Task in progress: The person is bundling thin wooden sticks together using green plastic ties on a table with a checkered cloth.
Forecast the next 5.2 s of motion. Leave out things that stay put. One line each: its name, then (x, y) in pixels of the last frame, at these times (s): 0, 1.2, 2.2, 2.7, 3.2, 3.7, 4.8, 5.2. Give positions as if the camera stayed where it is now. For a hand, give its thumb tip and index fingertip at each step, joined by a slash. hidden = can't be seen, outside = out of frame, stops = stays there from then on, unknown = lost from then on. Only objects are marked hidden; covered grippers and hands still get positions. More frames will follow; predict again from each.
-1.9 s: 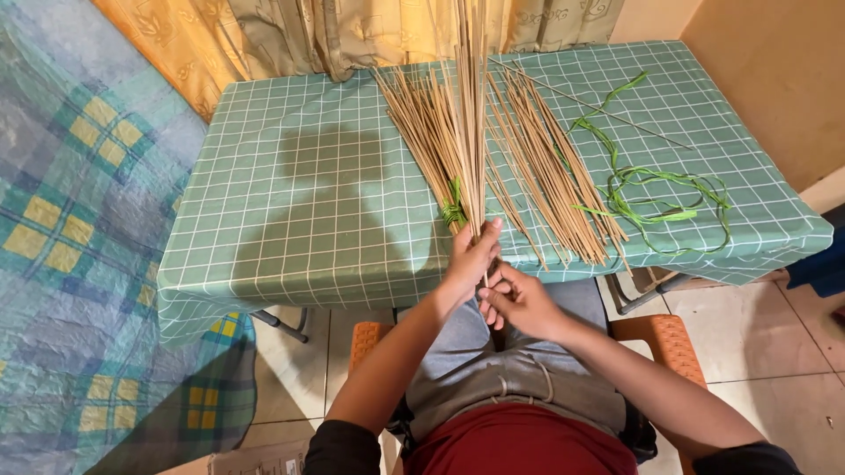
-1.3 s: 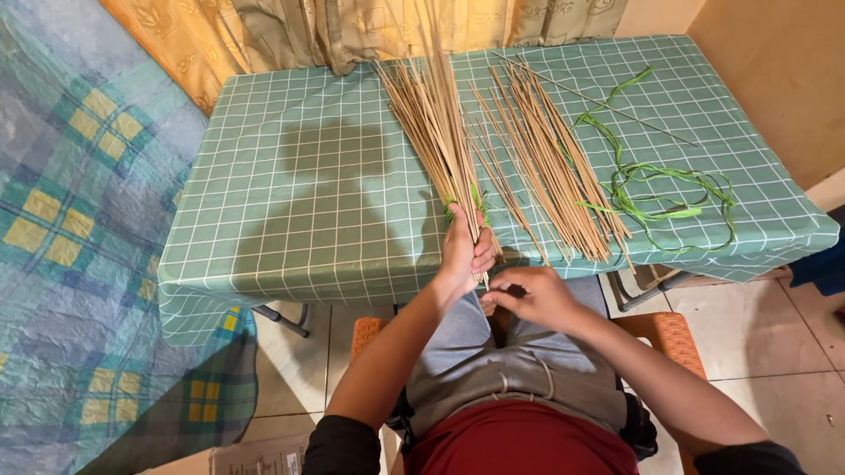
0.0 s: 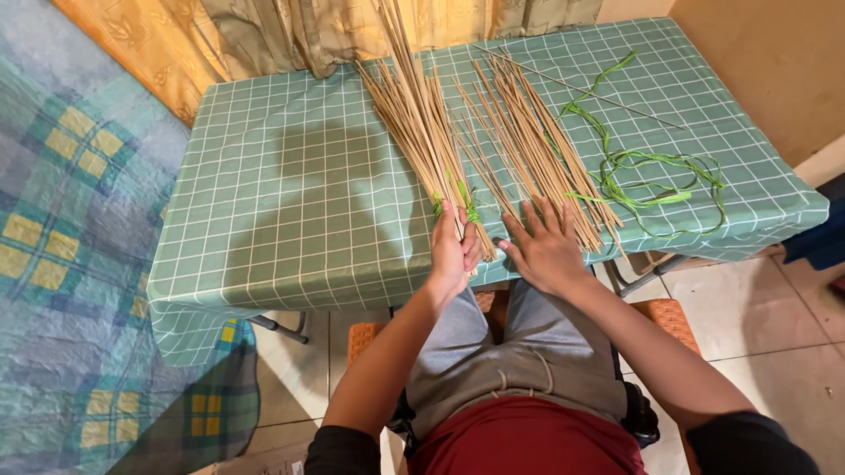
untied bundle of thin wooden sticks: (425, 132) (430, 131) (433, 136) (427, 140) (406, 137) (440, 139) (425, 138) (416, 134)
thin wooden stick: (486, 148) (492, 140) (451, 189) (450, 207) (429, 204) hidden hidden hidden
left hand: (439, 203)/(463, 219) (445, 206)/(469, 224) (481, 215)/(470, 223) (480, 207)/(476, 222) (437, 196)/(450, 223) (469, 208)/(478, 238) (437, 208)/(468, 231) (432, 207)/(463, 230)
right hand: (499, 243)/(503, 219) (528, 226)/(530, 215) (486, 272)/(492, 259) (478, 283)/(485, 274) (482, 362)/(473, 288) (486, 286)/(506, 256) (505, 237)/(507, 217) (507, 237)/(511, 221)

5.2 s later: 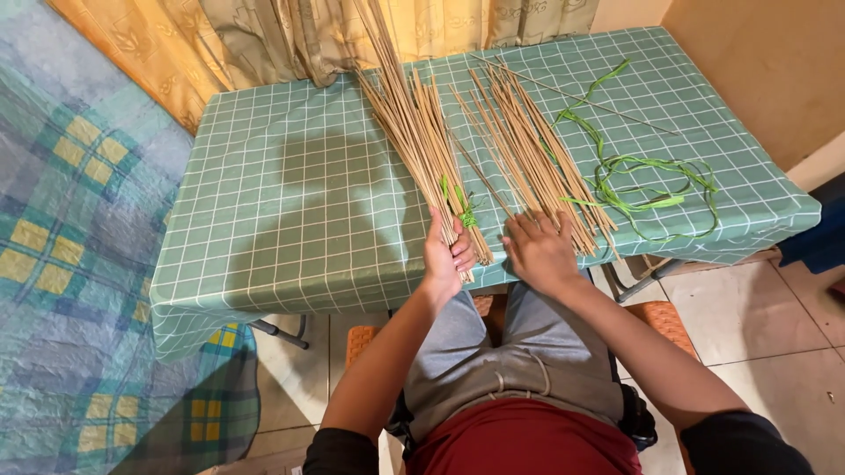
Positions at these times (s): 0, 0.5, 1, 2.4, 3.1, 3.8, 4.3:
pair of thin wooden sticks: (478, 172) (483, 175) (484, 182) (454, 205) (425, 194) hidden hidden
left hand: (429, 210)/(459, 232) (425, 208)/(455, 230) (428, 207)/(457, 230) (447, 208)/(473, 221) (422, 209)/(468, 212) (447, 207)/(464, 225) (449, 205)/(465, 224)
right hand: (502, 239)/(506, 223) (527, 234)/(519, 211) (525, 242)/(520, 237) (507, 252)/(497, 275) (490, 273)/(480, 287) (479, 284)/(473, 300) (479, 320)/(485, 319)

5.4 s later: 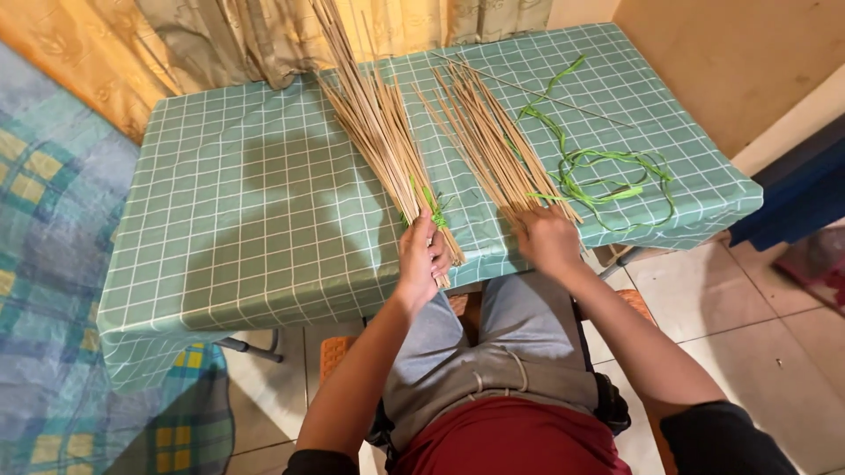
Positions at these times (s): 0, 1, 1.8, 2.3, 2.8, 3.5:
untied bundle of thin wooden sticks: (379, 142) (391, 149) (381, 155) (400, 153) (383, 150) (380, 148)
thin wooden stick: hidden (459, 176) (394, 182) hidden hidden hidden
left hand: (419, 210)/(429, 235) (439, 209)/(441, 227) (412, 203)/(425, 228) (430, 217)/(445, 239) (420, 206)/(426, 232) (434, 205)/(429, 230)
right hand: (516, 232)/(516, 222) (484, 259)/(477, 234) (443, 309)/(459, 291) (457, 298)/(478, 277) (516, 230)/(528, 222) (502, 233)/(495, 238)

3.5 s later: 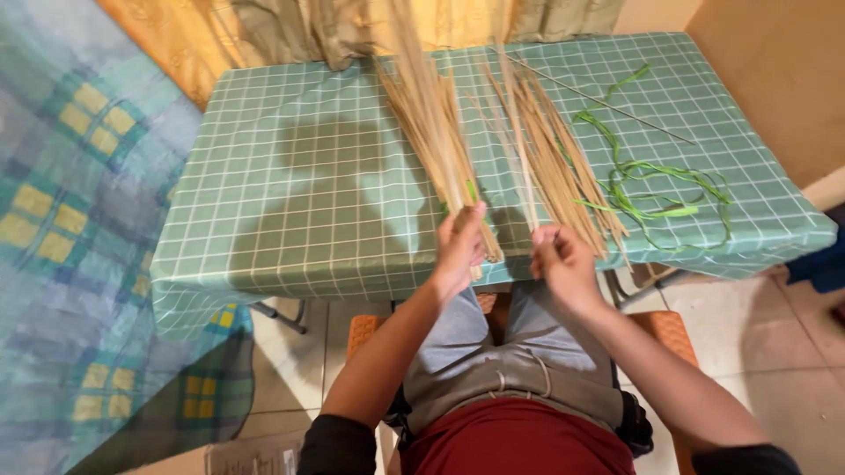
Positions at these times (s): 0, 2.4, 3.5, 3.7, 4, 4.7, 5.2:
untied bundle of thin wooden sticks: (436, 136) (420, 139) (457, 149) (460, 147) (459, 145) (444, 139) (433, 139)
left hand: (482, 197)/(472, 222) (444, 194)/(461, 225) (472, 211)/(490, 231) (466, 209)/(488, 230) (460, 203)/(479, 227) (451, 198)/(467, 222) (463, 198)/(471, 221)
right hand: (545, 235)/(537, 238) (600, 368)/(606, 336) (494, 299)/(513, 297) (498, 287)/(515, 282) (566, 232)/(577, 221) (603, 216)/(594, 199) (560, 230)/(565, 202)

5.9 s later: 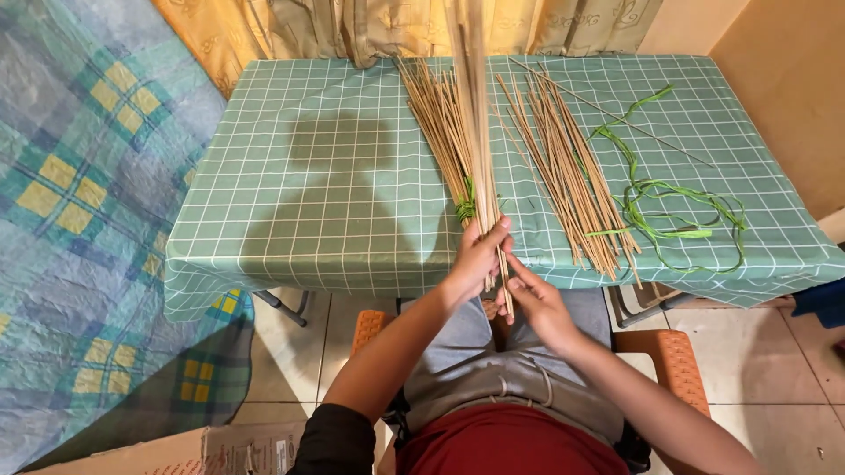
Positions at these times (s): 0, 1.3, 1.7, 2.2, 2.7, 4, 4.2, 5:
untied bundle of thin wooden sticks: (479, 142) (455, 154) (482, 155) (478, 154) (453, 143) (469, 151) (467, 138) (466, 152)
left hand: (506, 218)/(503, 222) (449, 200)/(483, 224) (475, 209)/(501, 235) (473, 203)/(497, 229) (455, 193)/(475, 217) (485, 207)/(484, 231) stops
right hand: (514, 282)/(506, 252) (497, 318)/(502, 301) (499, 302)/(513, 301) (503, 286)/(518, 287) (576, 242)/(580, 233) (482, 292)/(485, 277) (478, 298)/(481, 276) (479, 286)/(480, 291)

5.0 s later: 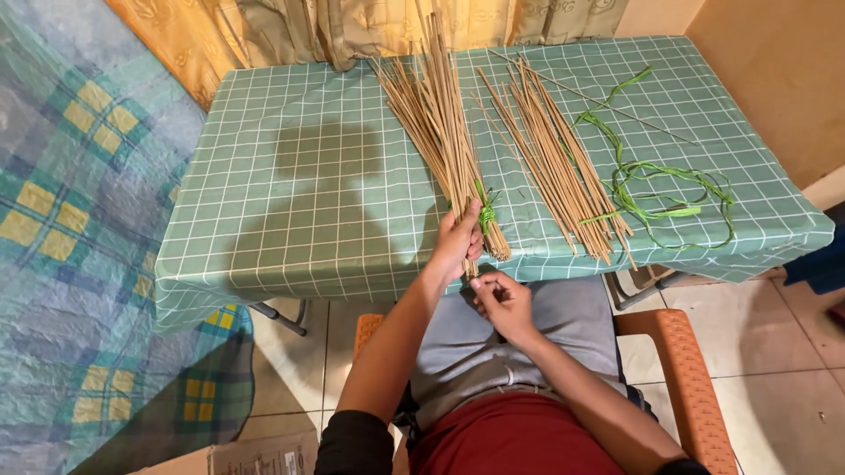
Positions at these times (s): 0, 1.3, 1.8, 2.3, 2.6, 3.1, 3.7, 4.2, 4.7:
thin wooden stick: hidden (520, 148) (520, 147) (455, 147) hidden hidden hidden hidden hidden
right hand: (475, 280)/(476, 285) (553, 242)/(553, 228) (559, 225)/(544, 206) (488, 251)/(491, 230) (478, 260)/(487, 242) (473, 268)/(490, 256) (468, 280)/(480, 260) (466, 278)/(477, 261) (471, 287)/(473, 259)

